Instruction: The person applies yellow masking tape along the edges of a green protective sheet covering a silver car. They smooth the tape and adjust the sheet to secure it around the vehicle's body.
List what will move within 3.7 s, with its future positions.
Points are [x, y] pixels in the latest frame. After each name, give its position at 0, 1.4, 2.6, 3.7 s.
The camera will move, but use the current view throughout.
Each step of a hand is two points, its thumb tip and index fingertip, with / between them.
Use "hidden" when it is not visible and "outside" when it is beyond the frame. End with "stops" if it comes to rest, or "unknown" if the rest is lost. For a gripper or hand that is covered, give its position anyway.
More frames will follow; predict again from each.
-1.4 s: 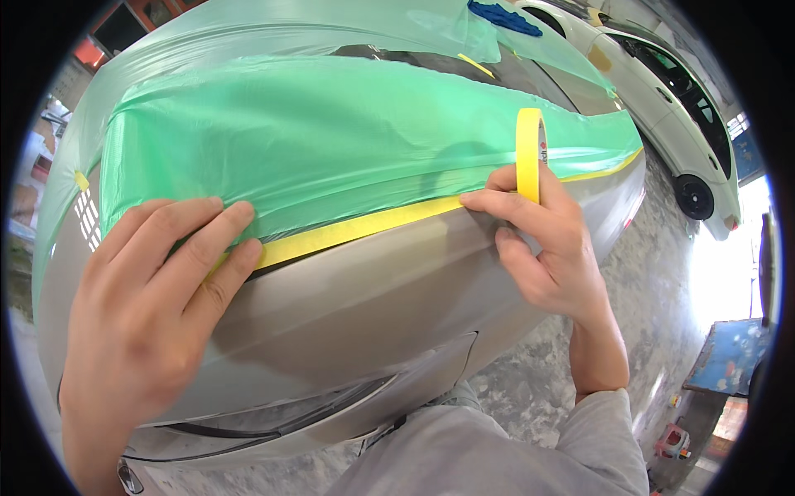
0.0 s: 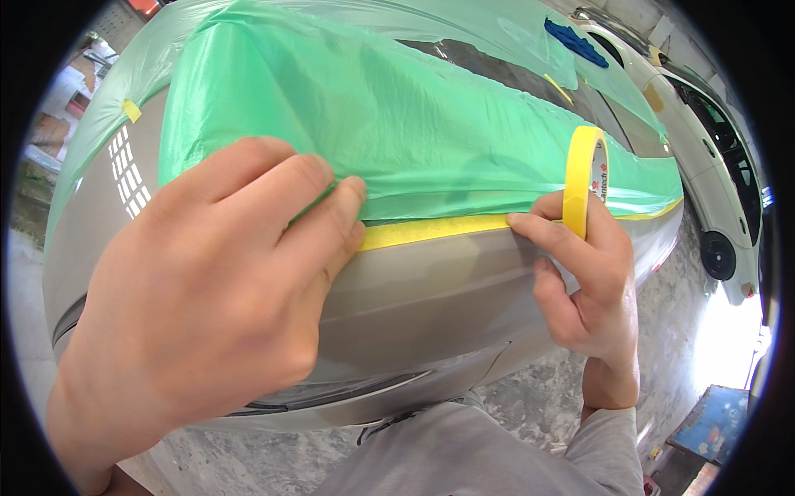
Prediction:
large yellow masking tape roll: [586, 184] [465, 185] [534, 193] [500, 204]
small yellow masking tape roll: hidden [285, 235] [63, 259] [83, 306]
bright green plastic masking sheet: [373, 130] [500, 151] [204, 150] [229, 164]
left hand: [298, 269]/[326, 220] [279, 275]/[311, 226] [54, 227]/[66, 193] [94, 303]/[98, 275]
right hand: [546, 263]/[522, 223] [418, 298]/[416, 260] [474, 257]/[430, 205] [461, 296]/[391, 238]

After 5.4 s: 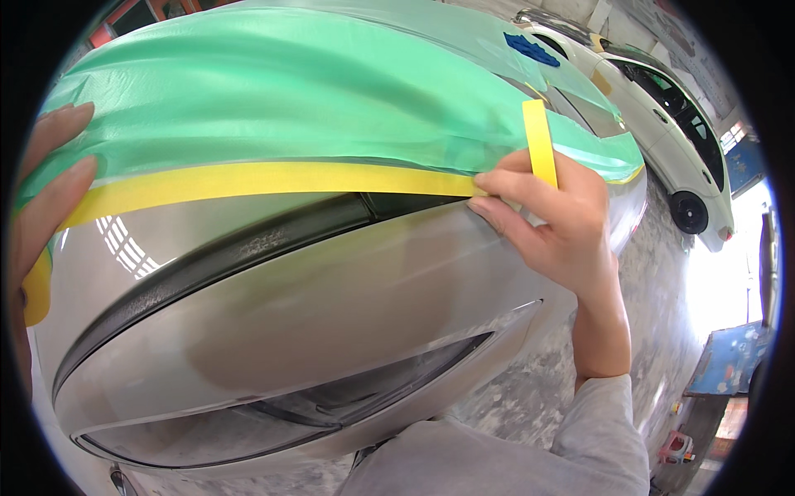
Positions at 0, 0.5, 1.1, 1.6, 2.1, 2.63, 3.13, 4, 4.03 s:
large yellow masking tape roll: [540, 148] [552, 152] [540, 129] [536, 128] [548, 146] [536, 160] [528, 162] [471, 173] [470, 173]
small yellow masking tape roll: hidden [63, 308] [108, 296] [114, 300] [119, 307] [101, 283] [129, 300] [145, 313] [145, 314]
bright green plastic masking sheet: hidden [282, 125] [309, 146] [306, 153] [320, 157] [299, 144] [300, 161] [245, 176] [243, 177]
right hand: [484, 203]/[484, 180] [497, 201]/[483, 181] [518, 208]/[492, 187] [516, 209]/[487, 188] [523, 214]/[490, 188] [508, 237]/[463, 202] [501, 249]/[454, 205] [449, 281]/[385, 223] [449, 282]/[385, 223]

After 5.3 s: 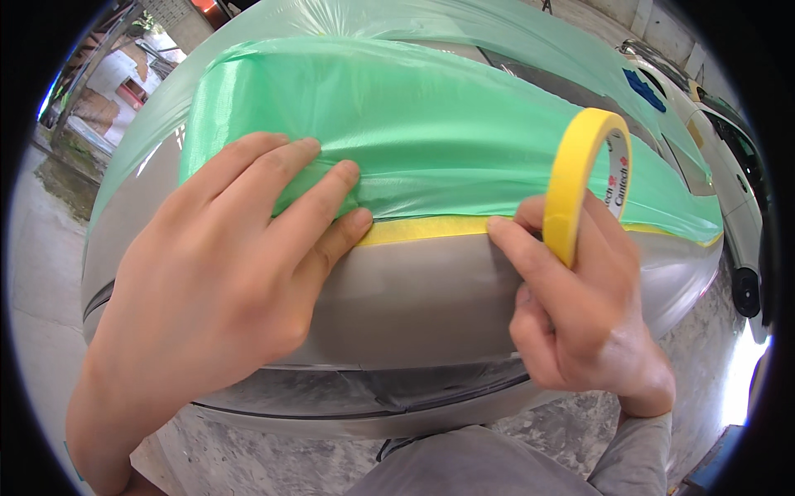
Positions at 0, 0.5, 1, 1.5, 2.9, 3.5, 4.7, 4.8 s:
large yellow masking tape roll: [588, 186] [437, 167] [490, 165] [465, 188] [449, 189] [449, 191] [348, 189] [251, 204]
small yellow masking tape roll: hidden [266, 248] [125, 258] [133, 263] hidden hidden [148, 269] [149, 266]
bright green plastic masking sheet: [416, 134] [468, 142] [266, 153] [227, 167] [166, 191] [157, 206] [207, 192] [190, 195]
left hand: [298, 264]/[331, 212] [241, 226]/[315, 177] [132, 239]/[147, 225] [142, 276]/[148, 247] [146, 281]/[141, 258] [159, 273]/[142, 269] [146, 287]/[161, 259] [144, 281]/[164, 258]
right hand: [544, 294]/[500, 226] [390, 299]/[363, 246] [435, 265]/[395, 221] [437, 292]/[381, 233] [440, 292]/[385, 234] [445, 295]/[387, 233] [322, 288]/[310, 257] [258, 297]/[226, 261]

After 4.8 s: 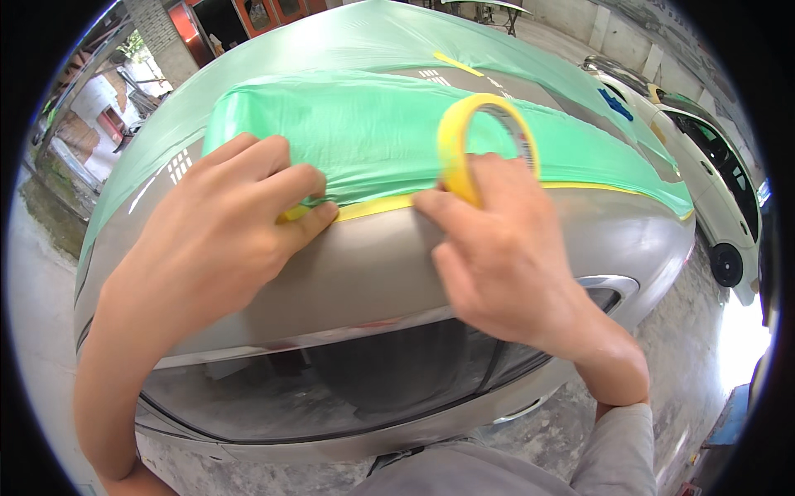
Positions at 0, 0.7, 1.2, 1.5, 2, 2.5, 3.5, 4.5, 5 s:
large yellow masking tape roll: [488, 151] [461, 160] [451, 169] [449, 173] [371, 184] [351, 188] [348, 184] [335, 188] [247, 217]
small yellow masking tape roll: [291, 216] [190, 254] [166, 259] [169, 262] [166, 264] [165, 268] hidden hidden [171, 266]
bright green plastic masking sheet: [404, 136] [242, 172] [208, 188] [201, 188] [207, 187] [192, 194] [181, 202] [182, 204] [233, 196]
left hand: [274, 237]/[323, 206] [184, 233]/[210, 219] [165, 273]/[181, 247] [168, 275]/[180, 245] [166, 273]/[177, 245] [163, 281]/[173, 249] [161, 288]/[171, 256] [175, 277]/[171, 259] [169, 280]/[183, 256]
right hand: [461, 238]/[431, 204] [432, 231]/[401, 199] [434, 242]/[406, 206] [435, 252]/[399, 206] [368, 270]/[330, 228] [351, 265]/[315, 230] [352, 268]/[314, 230] [340, 270]/[305, 231] [230, 297]/[230, 286]

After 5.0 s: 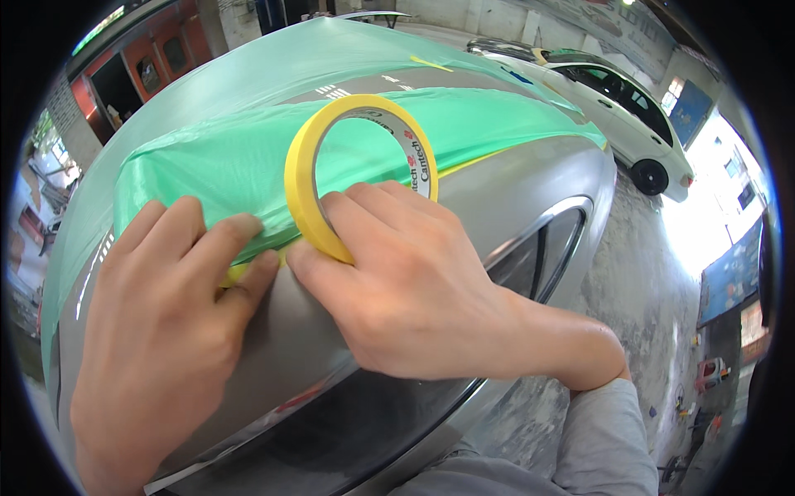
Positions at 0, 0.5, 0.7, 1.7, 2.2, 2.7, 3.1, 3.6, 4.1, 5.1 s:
large yellow masking tape roll: [361, 177] [527, 121] [434, 138] [362, 149] [366, 164] [356, 171] [357, 181] [329, 203] [270, 234] [214, 265]
small yellow masking tape roll: [232, 277] [224, 277] [236, 268] [94, 378] [76, 376] [62, 397] [96, 409] [101, 412] [101, 410] [111, 405]
bright green plastic masking sheet: [342, 155] [338, 152] [315, 159] [98, 291] [78, 304] [101, 299] [128, 299] [125, 301] [113, 303] [93, 326]
left hand: [231, 299]/[252, 256] [216, 302]/[245, 259] [210, 299]/[253, 255] [90, 366]/[100, 349] [67, 364]/[79, 350] [74, 393]/[80, 373] [98, 398]/[105, 386] [101, 403]/[105, 386] [101, 403]/[103, 384] [115, 415]/[107, 390]
right hand: [342, 285]/[341, 270] [503, 172]/[475, 156] [414, 227]/[383, 201] [344, 235]/[317, 219] [369, 250]/[319, 228] [374, 256]/[315, 234] [363, 268]/[316, 240] [362, 283]/[285, 262] [312, 314]/[240, 295] [247, 346]/[213, 321]

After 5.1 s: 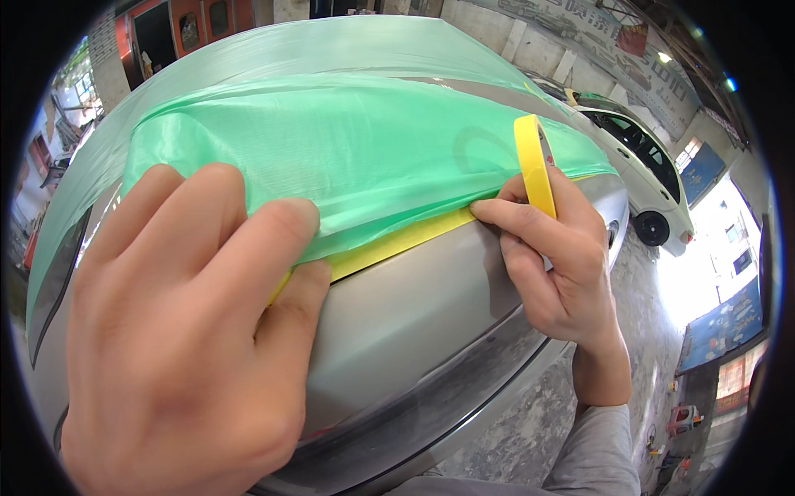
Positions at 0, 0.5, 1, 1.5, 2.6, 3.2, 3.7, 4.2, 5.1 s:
large yellow masking tape roll: [535, 167] [501, 172] [480, 174] [451, 180] [436, 174] [427, 169] [425, 176] [421, 177] [417, 180]
small yellow masking tape roll: [275, 295] hidden hidden hidden [69, 282] [51, 379] [71, 381] hidden [65, 408]
bright green plastic masking sheet: [348, 155] [332, 151] [340, 151] [344, 148] [310, 171] [75, 290] [96, 281] [76, 267] [121, 265]
left hand: [270, 316]/[284, 266] [277, 330]/[286, 274] [296, 291]/[297, 253] [295, 291]/[293, 255] [57, 276]/[104, 183] [51, 361]/[54, 348] [75, 377]/[77, 363] [36, 361]/[40, 351] [74, 401]/[76, 386]
right hand: [512, 239]/[487, 212] [489, 256]/[445, 229] [463, 270]/[420, 242] [438, 291]/[393, 259] [403, 286]/[367, 266] [402, 268]/[366, 241] [409, 264]/[376, 245] [407, 264]/[363, 242] [398, 277]/[356, 250]

